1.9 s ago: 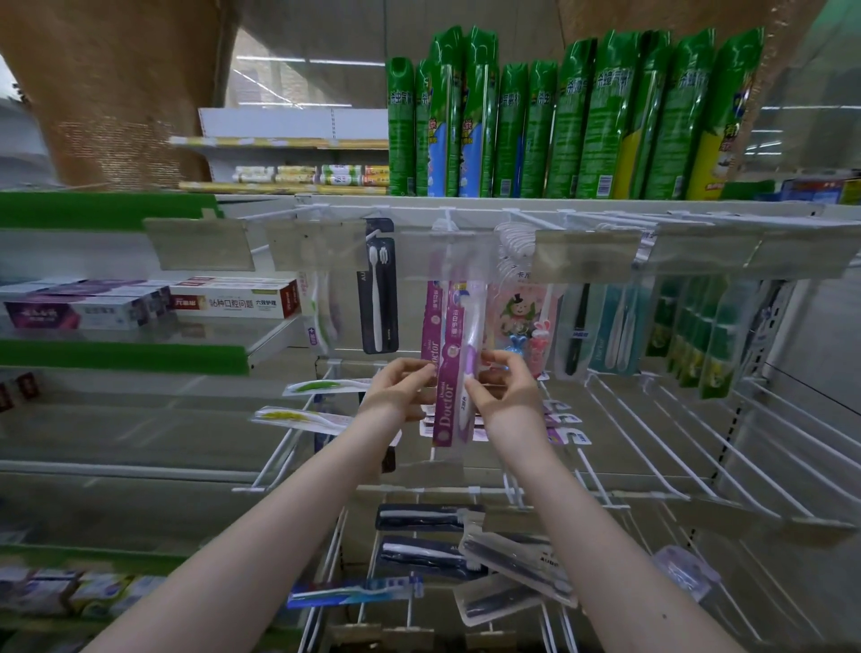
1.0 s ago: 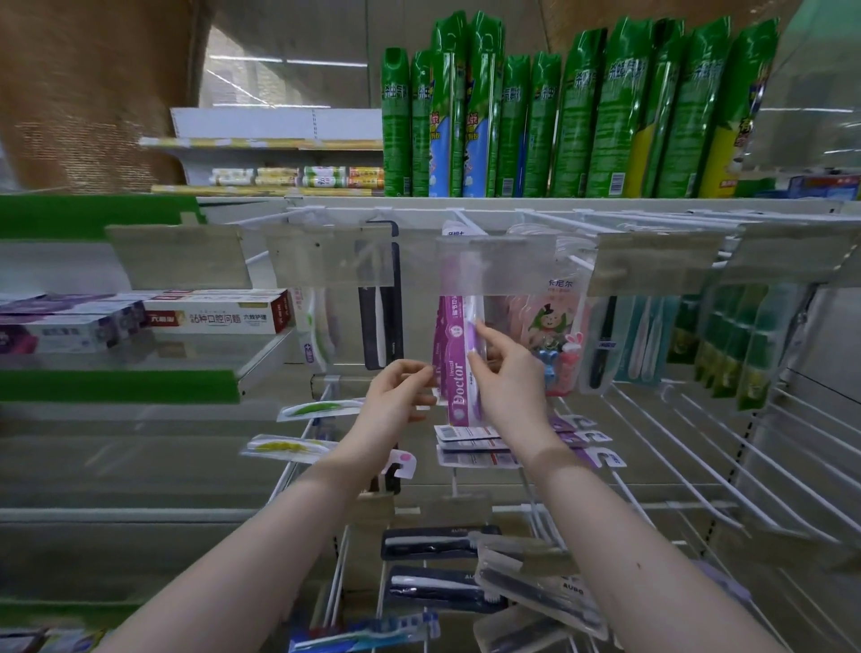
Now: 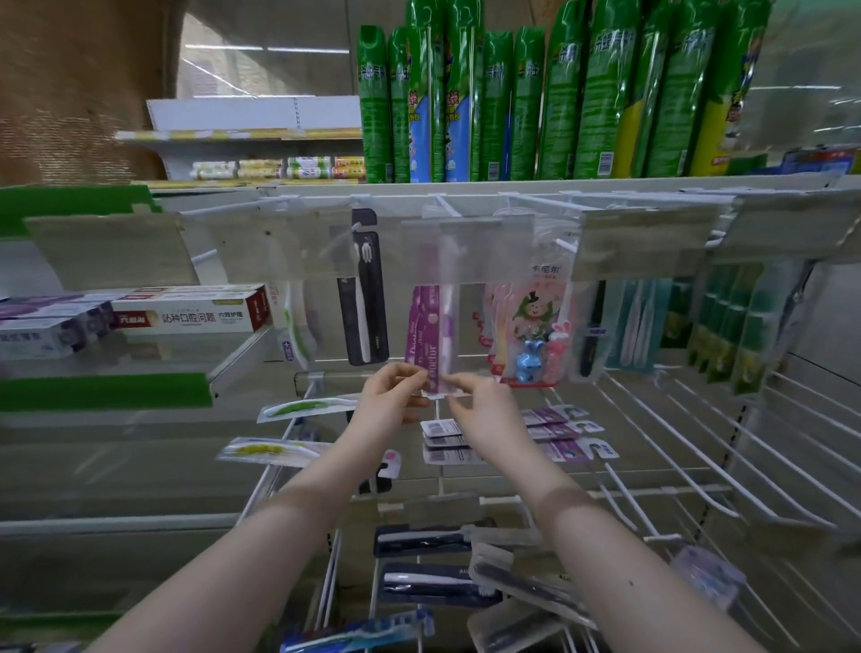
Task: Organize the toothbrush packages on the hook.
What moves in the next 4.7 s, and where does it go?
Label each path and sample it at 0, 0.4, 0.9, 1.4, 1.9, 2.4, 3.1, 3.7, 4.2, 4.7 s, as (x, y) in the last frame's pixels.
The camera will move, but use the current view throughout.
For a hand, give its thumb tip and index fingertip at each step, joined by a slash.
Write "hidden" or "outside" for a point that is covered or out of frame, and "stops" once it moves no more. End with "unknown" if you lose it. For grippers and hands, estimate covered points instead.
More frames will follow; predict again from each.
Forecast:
purple Doctor pack with green toothbrush: (522, 420) (522, 420) (530, 420) (515, 416) (525, 433) (538, 445) (545, 438) (585, 407) (687, 455) (588, 493)
purple Doctor pack with blue toothbrush: hidden hidden hidden hidden hidden (530, 439) (537, 432) (589, 394) (656, 382) (540, 414)
left hand: (422, 370)/(426, 375) (480, 405)/(482, 400) (516, 407)/(501, 382) (506, 400)/(479, 381) (520, 416)/(485, 403) (535, 447)/(497, 439) (533, 445)/(502, 437) (559, 422)/(531, 408) (646, 446)/(660, 449) (561, 472)/(577, 484)
right hand: (447, 389)/(439, 368) (493, 423)/(484, 402) (533, 427)/(533, 394) (520, 426)/(521, 403) (526, 448)/(529, 418) (543, 468)/(542, 456) (567, 437)/(566, 435) (608, 440)/(603, 426) (678, 452)/(698, 449) (587, 494)/(586, 442)

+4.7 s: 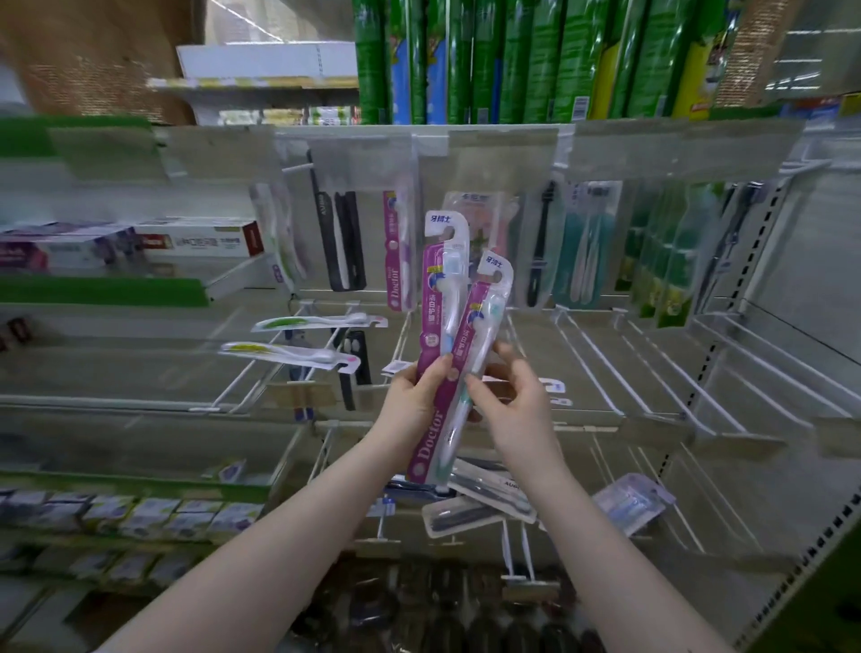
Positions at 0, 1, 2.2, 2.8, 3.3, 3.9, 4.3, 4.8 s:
purple Doctor pack with green toothbrush: (464, 366) (215, 346) (344, 238) (326, 229) (322, 226) (349, 218) (318, 204) (318, 204)
purple Doctor pack with blue toothbrush: (440, 310) (322, 330) (344, 261) (350, 269) (338, 262) (340, 260) (353, 266) (365, 276)
left hand: (452, 355)/(464, 365) (335, 346)/(344, 363) (349, 265)/(363, 276) (356, 271)/(374, 283) (343, 270)/(353, 270) (343, 270)/(348, 265) (357, 278)/(368, 271) (364, 296)/(371, 286)
right hand: (465, 369)/(478, 336) (349, 369)/(360, 361) (414, 284)/(423, 259) (396, 281)/(411, 246) (390, 289)/(399, 245) (395, 279)/(405, 238) (363, 270)/(375, 249) (357, 284)/(372, 265)

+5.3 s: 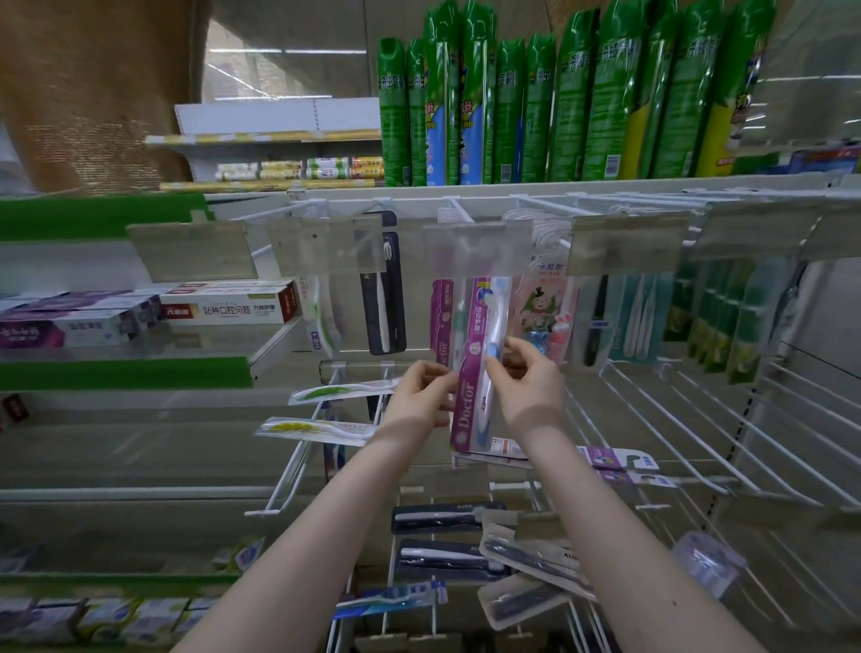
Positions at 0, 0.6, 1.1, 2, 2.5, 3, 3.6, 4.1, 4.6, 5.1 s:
purple Doctor pack with blue toothbrush: (480, 347) (468, 333) (456, 322) (453, 303) stops
purple Doctor pack with blue toothbrush: (572, 454) (572, 454) (572, 454) (572, 454) (560, 451) (559, 451) (569, 457) (559, 448) (497, 414) (420, 460)
purple Doctor pack with blue toothbrush: (596, 475) (596, 475) (596, 475) (596, 475) (578, 461) (577, 464) (581, 465) (572, 444) (499, 406) (375, 443)
left hand: (458, 369)/(456, 377) (431, 350)/(432, 358) (420, 349)/(424, 355) (485, 445)/(479, 443) (552, 441)/(541, 421) (578, 487)/(542, 444) (555, 472)/(546, 450) (529, 467)/(536, 441) (472, 441)/(466, 417) (412, 471)/(404, 442)
right hand: (488, 349)/(489, 335) (468, 337)/(477, 309) (455, 328)/(455, 319) (524, 432)/(534, 406) (570, 469)/(576, 435) (573, 467)/(566, 443) (583, 454)/(575, 447) (584, 438)/(580, 430) (524, 428)/(632, 365) (422, 462)/(427, 446)

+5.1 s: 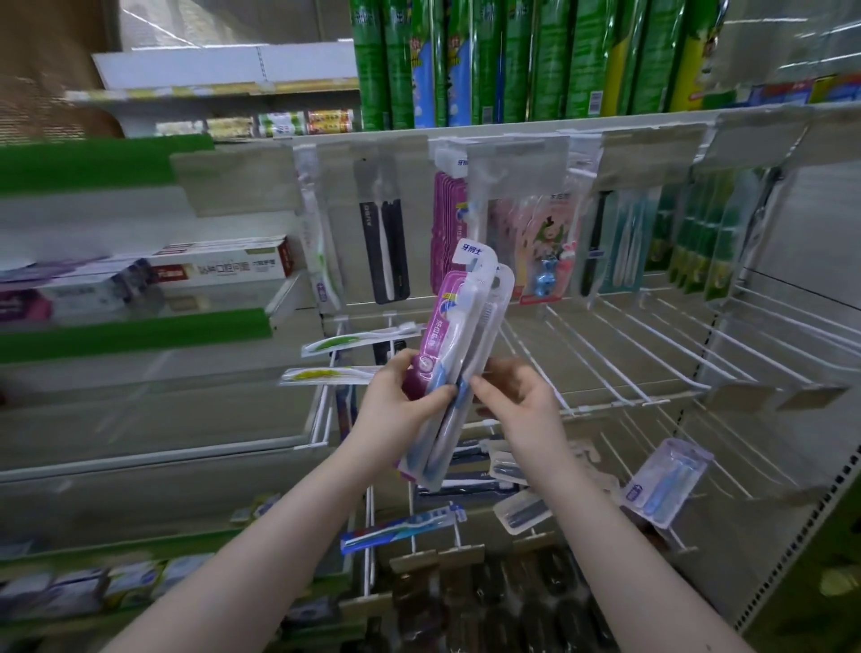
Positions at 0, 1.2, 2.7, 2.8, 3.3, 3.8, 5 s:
purple Doctor pack with blue toothbrush: (465, 374) (519, 333) (503, 252) (502, 250) (487, 243) stops
purple Doctor pack with blue toothbrush: (443, 350) (455, 341) (420, 297) (420, 296) (418, 295) (423, 302) (493, 294)
left hand: (456, 387)/(447, 362) (480, 341)/(469, 329) (429, 291)/(430, 296) (429, 290)/(430, 295) (428, 286)/(427, 292) (425, 306)/(429, 301) (465, 318)/(471, 314)
right hand: (466, 376)/(468, 363) (487, 352)/(499, 316) (490, 269)/(497, 233) (488, 265)/(496, 229) (473, 266)/(484, 219) (474, 286)/(485, 248) (500, 300)/(510, 270)

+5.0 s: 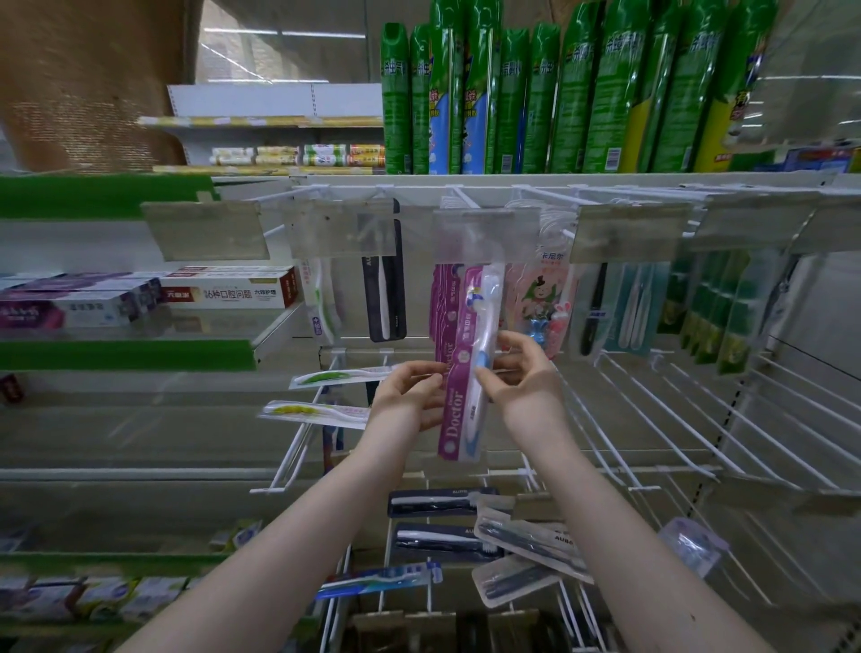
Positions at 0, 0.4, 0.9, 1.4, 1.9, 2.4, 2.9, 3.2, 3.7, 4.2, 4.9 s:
purple Doctor pack with blue toothbrush: (471, 353) (477, 334) (470, 329) (460, 315) (452, 306) stops
white pack with green toothbrush: (350, 377) (350, 377) (350, 377) (350, 377) (350, 377) (350, 377) (350, 377) (298, 360) (314, 365) (303, 372) (239, 375)
white pack with yellow toothbrush: (330, 415) (330, 415) (330, 415) (330, 415) (330, 415) (330, 415) (333, 411) (328, 410) (329, 415) (318, 410) (291, 416)
left hand: (439, 375)/(447, 370) (433, 368)/(440, 364) (424, 360)/(434, 359) (418, 359)/(427, 356) (424, 370)/(435, 367) (407, 401)/(418, 396) (306, 383)/(316, 381) (316, 373)/(322, 365) (338, 386)/(342, 370) (332, 401)/(328, 370) (300, 419)/(298, 401)
right hand: (476, 361)/(489, 330) (485, 339)/(500, 305) (474, 331)/(487, 295) (466, 325)/(478, 282) (476, 349)/(477, 319) (449, 393)/(452, 370) (348, 409)/(348, 388) (320, 417)/(326, 391) (324, 413)/(325, 398) (313, 419)/(319, 393) (326, 435)/(304, 403)

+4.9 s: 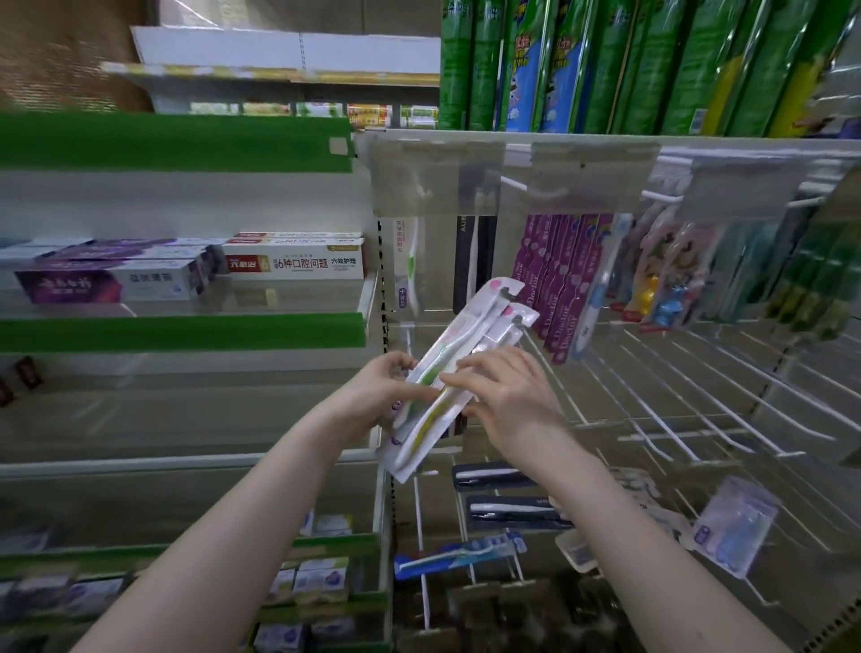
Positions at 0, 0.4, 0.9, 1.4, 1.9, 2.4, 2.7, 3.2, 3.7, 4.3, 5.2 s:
white pack with green toothbrush: (448, 350) (475, 373) (497, 407) (380, 346) (361, 287) (392, 272) (396, 271) (418, 241) (417, 238) (411, 240) hidden
white pack with yellow toothbrush: (455, 394) (500, 416) (520, 451) (437, 377) (433, 349) (455, 337) (461, 333) (468, 330) (475, 334) (464, 346) (403, 287)
left hand: (439, 396)/(426, 377) (469, 428)/(449, 410) (506, 455)/(481, 445) (403, 388)/(388, 374) (375, 318)/(373, 317) (403, 312)/(399, 300) (402, 311)/(397, 294) (425, 281)/(421, 280) (427, 282)/(411, 285) (448, 325)/(460, 338) (397, 284)/(405, 283)
right hand: (468, 413)/(444, 380) (492, 412)/(519, 365) (508, 453)/(543, 388) (432, 379)/(450, 325) (430, 343)/(443, 304) (450, 329)/(464, 287) (455, 326)/(468, 284) (466, 324)/(477, 280) (472, 327)/(483, 283) (456, 344)/(470, 306) (448, 332)/(451, 312)

